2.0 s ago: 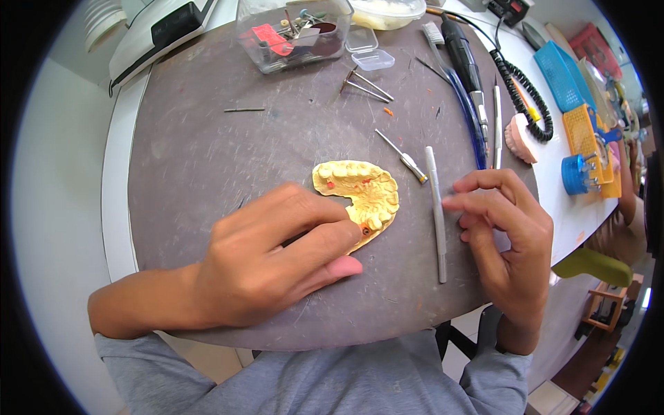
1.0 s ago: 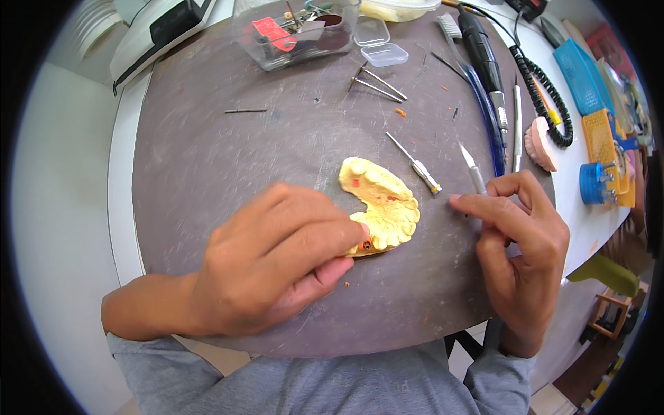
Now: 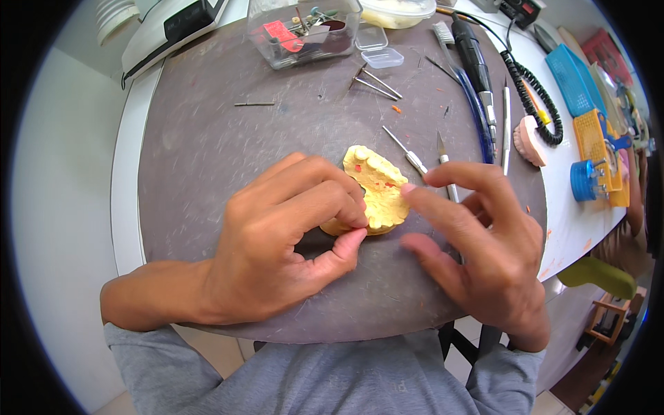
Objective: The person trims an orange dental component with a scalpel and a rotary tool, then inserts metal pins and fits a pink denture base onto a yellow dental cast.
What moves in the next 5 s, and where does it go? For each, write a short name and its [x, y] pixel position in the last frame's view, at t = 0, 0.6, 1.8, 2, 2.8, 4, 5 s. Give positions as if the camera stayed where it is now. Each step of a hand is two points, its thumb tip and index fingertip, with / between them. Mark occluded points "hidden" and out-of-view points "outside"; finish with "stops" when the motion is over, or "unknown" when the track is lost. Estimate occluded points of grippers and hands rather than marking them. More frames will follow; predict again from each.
silver scalpel: [452, 193] [452, 193] [452, 193] [452, 193] [452, 193] [489, 279] [463, 300]
small orange dental component: hidden hidden hidden hidden [358, 218] [376, 226] [376, 233]
left hand: [343, 233]/[349, 221] [346, 229]/[352, 220] [344, 224]/[350, 214] [346, 220]/[353, 213] [339, 203]/[333, 198] [364, 263]/[369, 215] unknown
right hand: [422, 239]/[417, 194] [406, 232]/[403, 205] [402, 237]/[400, 209] [403, 235]/[400, 209] [395, 233]/[394, 207] [464, 266]/[468, 226] [414, 280]/[431, 256]

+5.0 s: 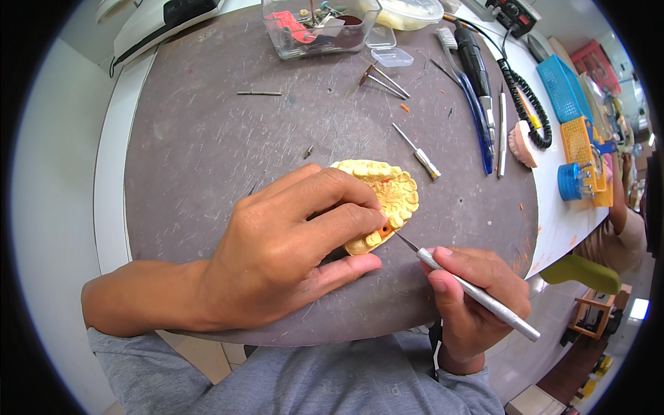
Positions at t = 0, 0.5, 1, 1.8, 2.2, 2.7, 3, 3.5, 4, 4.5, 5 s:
yellow dental cast: [389, 196] [390, 198] [394, 205] [389, 208] [387, 208] [380, 205] [379, 204] [407, 198] stops
silver scalpel: [472, 290] [466, 289] [460, 296] [459, 301] [477, 299] [434, 271] [435, 270] [480, 345] [454, 351] [438, 350] [435, 347]
small orange dental component: [383, 229] [383, 233] [379, 239] [375, 240] [374, 242] [371, 248] [376, 245] [387, 284] [367, 303] stops
right hand: [420, 275]/[438, 250] [421, 278]/[429, 256] [416, 283]/[424, 262] [412, 283]/[421, 264] [412, 286]/[429, 250] [387, 254]/[397, 231] [388, 250]/[396, 229] [419, 322]/[457, 305] [400, 331]/[430, 323] [389, 327]/[413, 324] [383, 328]/[412, 323]

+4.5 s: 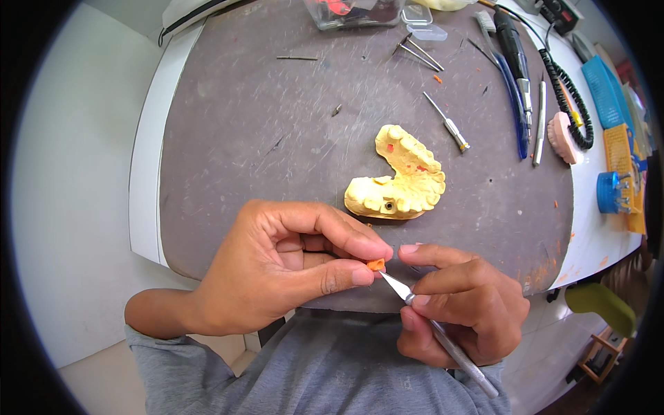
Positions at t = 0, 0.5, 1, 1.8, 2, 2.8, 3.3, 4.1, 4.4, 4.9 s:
silver scalpel: [439, 334] [437, 332] [438, 331] [517, 286] [558, 231] [489, 150] stops
small orange dental component: [377, 266] [377, 264] [376, 263] [408, 197] [397, 208] [353, 177] stops
black rotary handpiece: [515, 54] [515, 54] [515, 54] [515, 54] [515, 54] [514, 44] hidden hidden [578, 12] [592, 49]
thin dark metal bur: [480, 51] [480, 51] [480, 51] [480, 51] [480, 51] [480, 51] [480, 51] [480, 51] [480, 51] [486, 26]
silver metal bur: [528, 138] [528, 138] [528, 138] [528, 138] [528, 138] hidden hidden hidden hidden outside
left hand: [361, 277]/[370, 254] [364, 276]/[367, 253] [363, 275]/[369, 251] [402, 212]/[408, 190] [387, 224]/[399, 201] [336, 190]/[353, 163] unknown
right hand: [395, 301]/[419, 301] [388, 301]/[419, 300] [388, 301]/[419, 298] [468, 269]/[490, 257] [513, 233]/[531, 188] [534, 75]/[523, 65] unknown

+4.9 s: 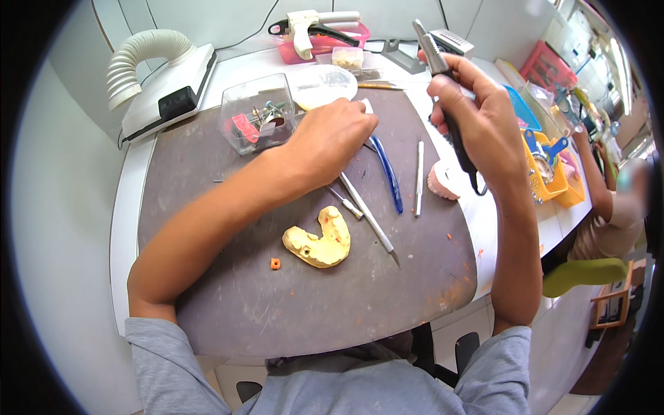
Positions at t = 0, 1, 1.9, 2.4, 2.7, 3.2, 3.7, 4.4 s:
small orange dental component: [275, 264] [275, 264] [275, 264] [275, 264] [275, 264] [275, 264] [283, 269] [295, 278]
black rotary handpiece: [446, 99] [411, 113] [414, 78] [415, 51] [494, 84] [498, 204] [424, 333] [408, 325]
thin dark metal bur: [357, 120] [355, 71] [364, 56] hidden hidden hidden hidden [332, 308]
silver metal bur: [371, 70] [337, 152] stops
left hand: [356, 138]/[357, 133] [343, 57]/[346, 53] [353, 51]/[360, 47] [468, 134]/[459, 115] [490, 156]/[504, 127] [468, 188]/[501, 170] [442, 251]/[453, 238] [288, 288]/[296, 272]
right hand: [431, 81]/[424, 68] [405, 128]/[403, 91] unknown

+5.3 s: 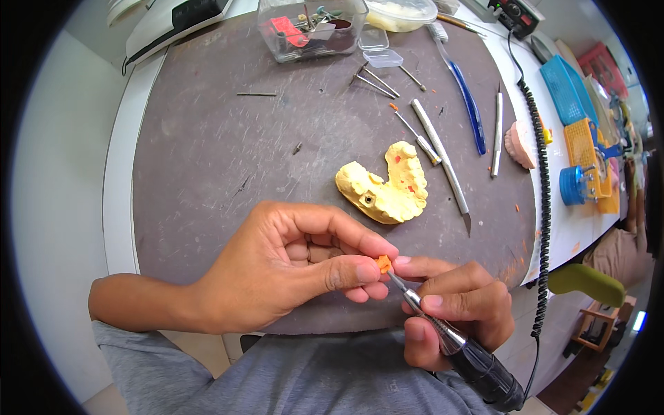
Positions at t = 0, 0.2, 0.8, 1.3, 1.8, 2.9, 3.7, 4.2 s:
thin dark metal bur: [396, 280] [400, 278] [398, 277] [395, 277] [400, 279] [411, 278] [391, 282] [397, 280]
right hand: [384, 323]/[429, 301] [388, 323]/[431, 298] [387, 317]/[426, 295] [386, 315]/[419, 293] [391, 319]/[426, 297] [404, 317]/[441, 297] [387, 316]/[412, 294] [393, 317]/[422, 296]

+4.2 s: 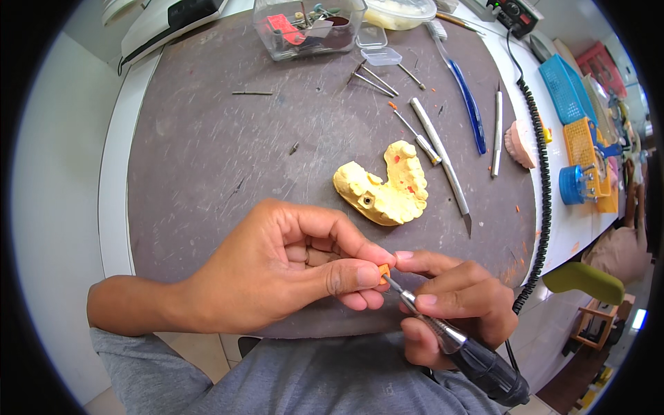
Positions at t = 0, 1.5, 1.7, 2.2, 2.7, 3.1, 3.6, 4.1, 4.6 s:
small orange dental component: [384, 273] [385, 278] [383, 277] [384, 281] [385, 279] [382, 279] [379, 283] stops
black rotary handpiece: [466, 350] [476, 347] [471, 347] [472, 344] [478, 342] [471, 342] [475, 341] [480, 339] [474, 344]
left hand: [370, 273]/[382, 264] [374, 276]/[380, 269] [373, 278]/[379, 268] [373, 282]/[378, 274] stops
right hand: [389, 322]/[419, 301] [410, 334]/[435, 301] [396, 321]/[420, 303] [392, 321]/[416, 300] [404, 320]/[427, 303] [393, 325]/[419, 302] [399, 324]/[421, 300] [403, 325]/[422, 301] [399, 328]/[422, 308]

